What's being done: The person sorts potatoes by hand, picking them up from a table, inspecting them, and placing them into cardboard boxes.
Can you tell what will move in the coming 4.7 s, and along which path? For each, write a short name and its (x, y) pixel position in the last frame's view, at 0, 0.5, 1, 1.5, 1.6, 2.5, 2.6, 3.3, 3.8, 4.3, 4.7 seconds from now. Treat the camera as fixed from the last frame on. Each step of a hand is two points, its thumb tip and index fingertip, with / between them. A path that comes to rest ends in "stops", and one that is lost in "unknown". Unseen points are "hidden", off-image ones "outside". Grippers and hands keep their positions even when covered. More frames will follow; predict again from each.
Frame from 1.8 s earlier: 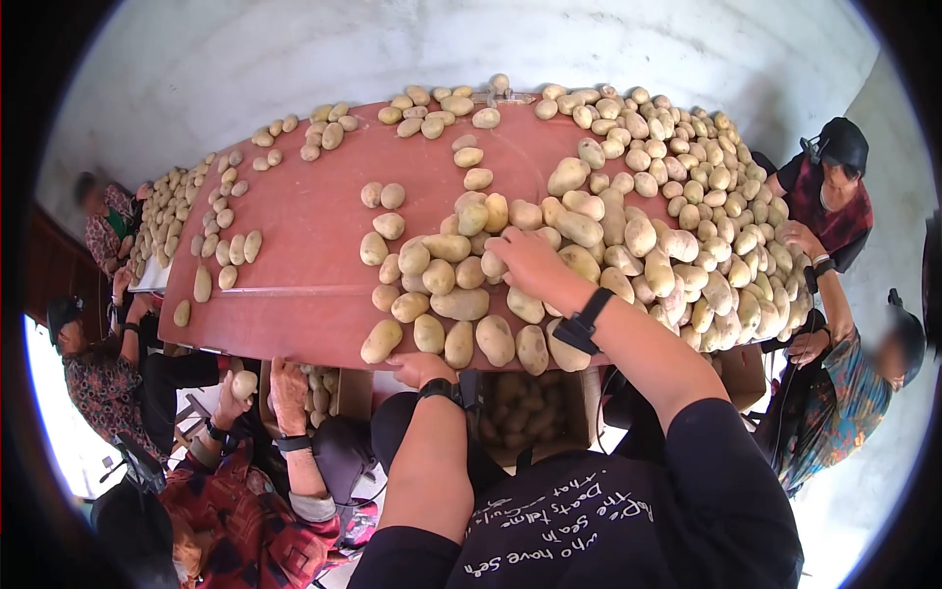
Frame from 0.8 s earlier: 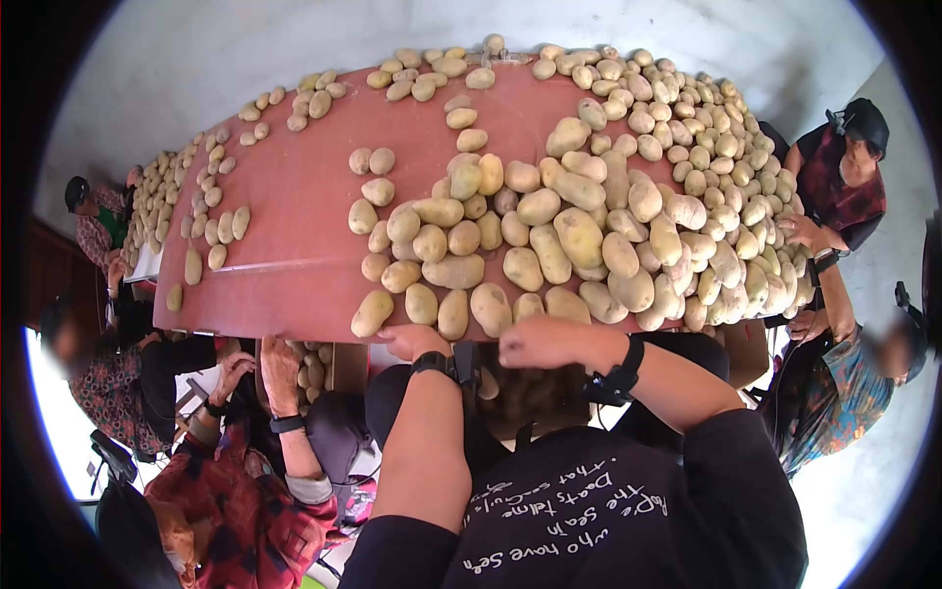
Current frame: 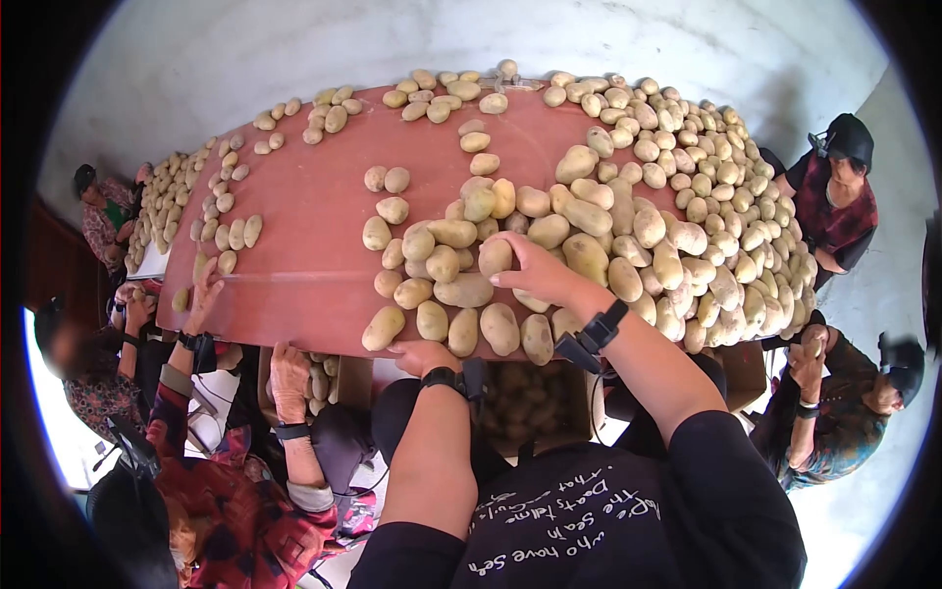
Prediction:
small round potato: (496, 258) (559, 377) (569, 407) hidden hidden hidden hidden hidden hidden hidden hidden
oval tan potato: (624, 278) (624, 278) (624, 278) (623, 274) (622, 272) (587, 381) (585, 391) hidden hidden hidden hidden
large yellow potato: (586, 258) (586, 258) (586, 258) (586, 258) (586, 258) (586, 258) (586, 258) (582, 256) (598, 301) (583, 391) hidden
right hand: (495, 283)/(483, 247) (553, 354)/(535, 369) (581, 381)/(578, 378) (621, 301)/(623, 266) (625, 297)/(626, 263) (593, 362)/(575, 367) (584, 377)/(571, 380) (575, 278)/(599, 241) (625, 288)/(587, 285) (586, 396)/(566, 375) (613, 370)/(605, 350)

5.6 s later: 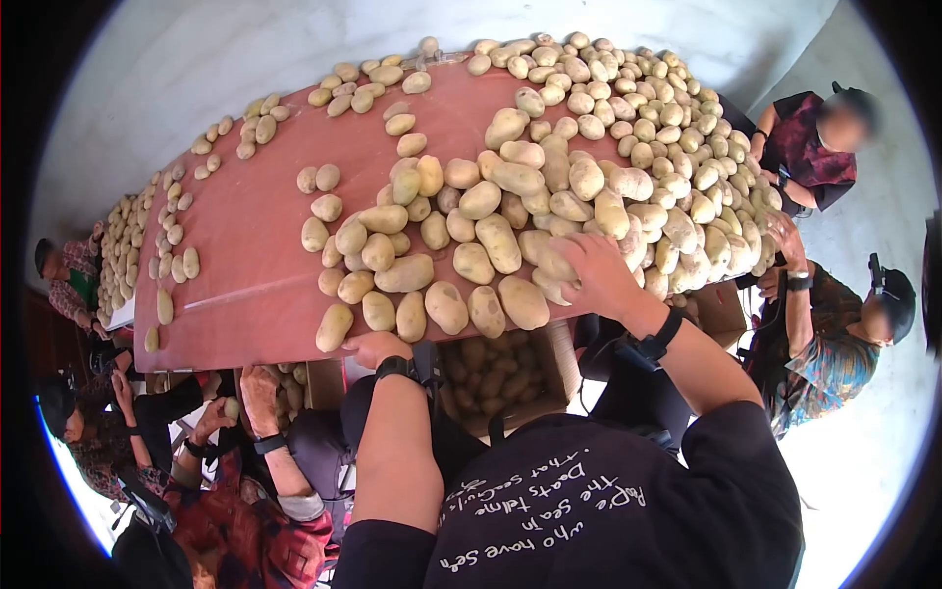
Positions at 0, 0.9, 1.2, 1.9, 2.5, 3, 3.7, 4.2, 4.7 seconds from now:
large round potato: (558, 259) (547, 349) (522, 363) hidden hidden hidden hidden hidden hidden
long yellow potato: hidden (598, 235) (598, 235) (615, 210) (536, 339) hidden hidden hidden hidden
oval pale potato: hidden (598, 274) (598, 274) (598, 274) (598, 274) (594, 272) (592, 272) (571, 342) hidden
right hand: (568, 286)/(556, 243) (553, 314)/(527, 332) (549, 340)/(535, 331) (611, 223)/(629, 196) (547, 344)/(529, 323) (604, 298)/(590, 278) (601, 285)/(598, 255) (570, 317)/(568, 321) (608, 253)/(602, 236)

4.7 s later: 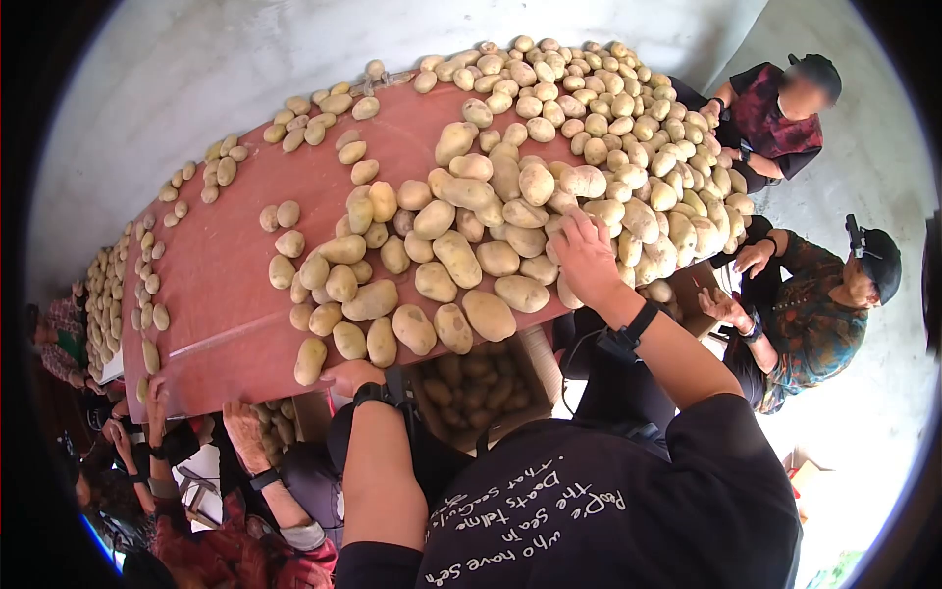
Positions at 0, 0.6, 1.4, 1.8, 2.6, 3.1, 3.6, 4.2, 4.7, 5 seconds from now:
pinkish potato: (585, 238) (585, 238) (585, 238) (581, 229) (565, 288) hidden hidden hidden hidden hidden
right hand: (565, 255)/(558, 238) (561, 259)/(566, 229) (558, 322)/(544, 314) (579, 254)/(585, 215) (576, 247)/(548, 268) (539, 318)/(540, 296) (532, 325)/(539, 302) (536, 284)/(545, 262) (544, 295)/(538, 273) (543, 273)/(545, 251)

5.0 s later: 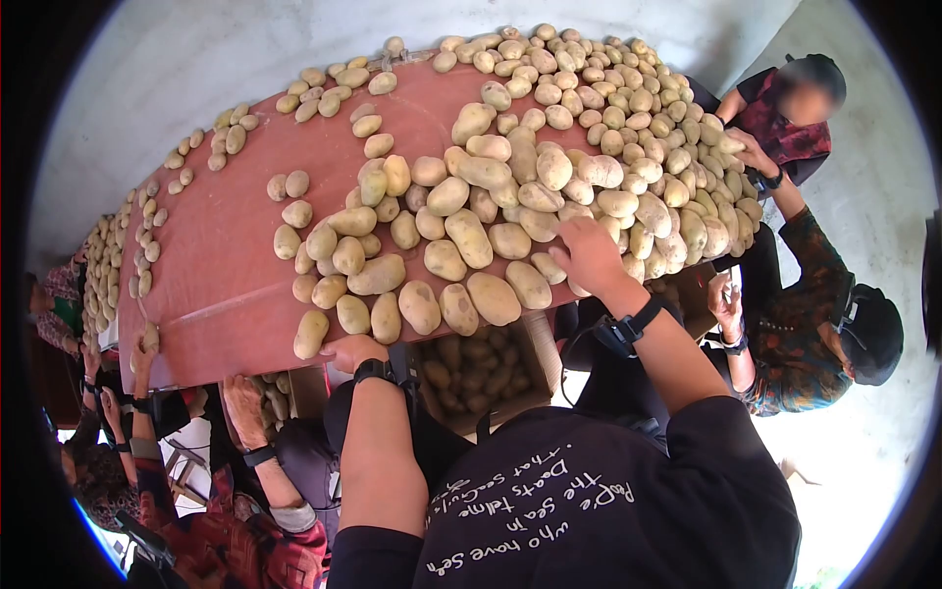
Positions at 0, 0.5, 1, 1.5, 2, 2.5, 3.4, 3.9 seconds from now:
oval cream potato: (553, 166) (553, 166) (554, 213) (565, 269) (515, 363) hidden hidden hidden
rough yellowish potato: (540, 196) (540, 196) (540, 196) (540, 196) (540, 196) (532, 206) (501, 317) hidden
right hand: (556, 257)/(560, 235) (545, 219)/(558, 196) (562, 221)/(572, 210) (591, 212)/(528, 215) (503, 356)/(496, 347) (536, 219)/(543, 186) (507, 296)/(483, 309) (509, 268)/(510, 249)

